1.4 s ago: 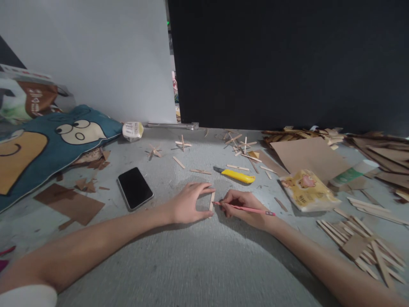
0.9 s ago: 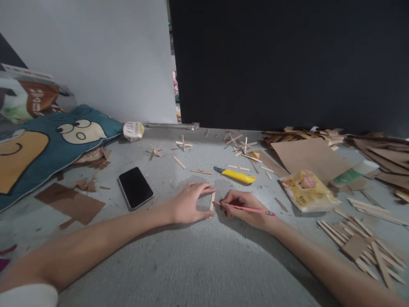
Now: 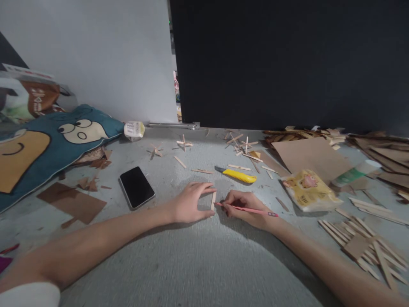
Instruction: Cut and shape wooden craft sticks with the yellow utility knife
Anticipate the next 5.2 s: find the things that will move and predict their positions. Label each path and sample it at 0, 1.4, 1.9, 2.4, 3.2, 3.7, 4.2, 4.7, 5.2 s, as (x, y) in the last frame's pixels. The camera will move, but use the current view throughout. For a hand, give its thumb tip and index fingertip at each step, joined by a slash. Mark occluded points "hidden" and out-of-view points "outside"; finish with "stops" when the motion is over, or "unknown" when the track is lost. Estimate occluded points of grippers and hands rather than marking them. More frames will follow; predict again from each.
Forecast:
pink pencil: (246, 209) (245, 209) (246, 210) (255, 206) (249, 209) stops
left hand: (215, 214)/(216, 187) (215, 215)/(218, 188) (215, 214)/(217, 188) (213, 208)/(215, 204) (210, 206)/(210, 206) stops
right hand: (222, 209)/(230, 212) (222, 206)/(229, 212) (222, 206)/(230, 211) (231, 196)/(229, 198) (223, 205)/(229, 211) stops

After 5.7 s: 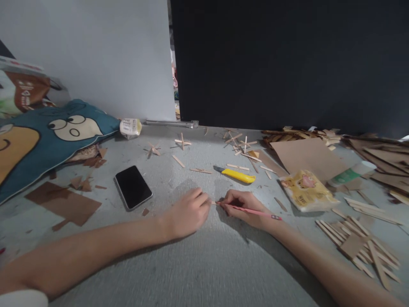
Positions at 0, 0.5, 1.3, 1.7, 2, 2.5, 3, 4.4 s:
left hand: (209, 208)/(209, 208) (208, 208)/(208, 209) (208, 208)/(208, 208) (208, 208)/(208, 209) (209, 208)/(208, 209) (209, 209)/(206, 210) (207, 209)/(207, 210) (217, 229)/(219, 207)
right hand: (222, 209)/(231, 211) (222, 208)/(230, 211) (223, 210)/(231, 212) (223, 209)/(231, 212) (222, 209)/(230, 211) (222, 208)/(229, 211) (225, 199)/(229, 205) (227, 195)/(230, 200)

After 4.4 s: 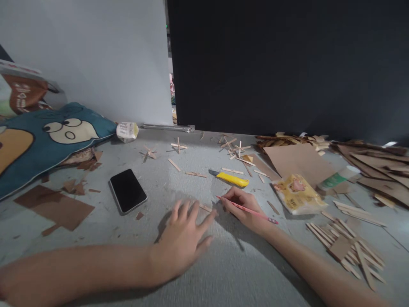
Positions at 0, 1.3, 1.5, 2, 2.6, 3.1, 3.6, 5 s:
short wooden craft stick: (206, 208) (214, 207) stops
left hand: (211, 233)/(214, 211) (207, 228)/(222, 220) (204, 236)/(220, 228) (201, 232)/(216, 227) stops
right hand: (221, 199)/(225, 205) (220, 209)/(225, 213) (220, 207)/(227, 213) stops

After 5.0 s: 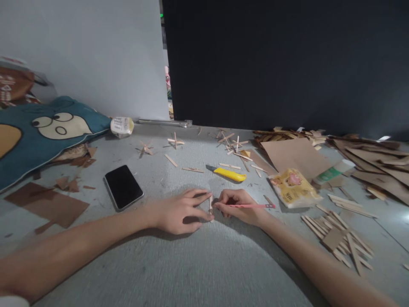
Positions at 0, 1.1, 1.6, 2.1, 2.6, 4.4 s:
pink pencil: (243, 206) (244, 207) (243, 207) (243, 206) (244, 207) (219, 203)
short wooden craft stick: (211, 205) (211, 206) (210, 206) (210, 206) (210, 206) (202, 198)
left hand: (198, 227)/(212, 221) (199, 227)/(212, 222) (198, 227)/(213, 222) (197, 227)/(213, 223) (198, 227)/(212, 222) (188, 205)/(189, 210)
right hand: (215, 205)/(225, 210) (215, 207)/(226, 212) (214, 206)/(225, 211) (215, 203)/(225, 209) (214, 205)/(225, 209) (234, 174)/(231, 170)

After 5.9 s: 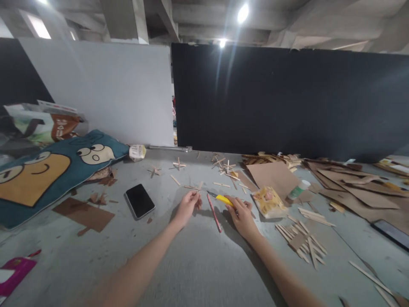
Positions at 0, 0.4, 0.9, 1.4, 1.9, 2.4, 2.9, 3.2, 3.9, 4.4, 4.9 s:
short wooden craft stick: (199, 188) (198, 190) (199, 196) (200, 197) (200, 197) (200, 198) (199, 198) (201, 196) (202, 192) (202, 196) (202, 198)
left hand: (201, 192)/(198, 199) (201, 194)/(200, 197) (204, 198)/(201, 204) (205, 199)/(202, 205) (204, 199)/(202, 206) (204, 199)/(202, 205) (203, 197)/(202, 205) (205, 197)/(202, 204) (206, 198)/(205, 199) (206, 198)/(205, 199) (205, 198)/(204, 205)
right hand: (227, 204)/(223, 198) (225, 205)/(219, 200) (223, 208)/(217, 201) (223, 208)/(216, 201) (223, 209)/(217, 201) (223, 209)/(217, 202) (222, 208)/(217, 202) (224, 207)/(217, 202) (221, 205)/(216, 201) (222, 206)/(217, 203) (223, 207)/(217, 205)

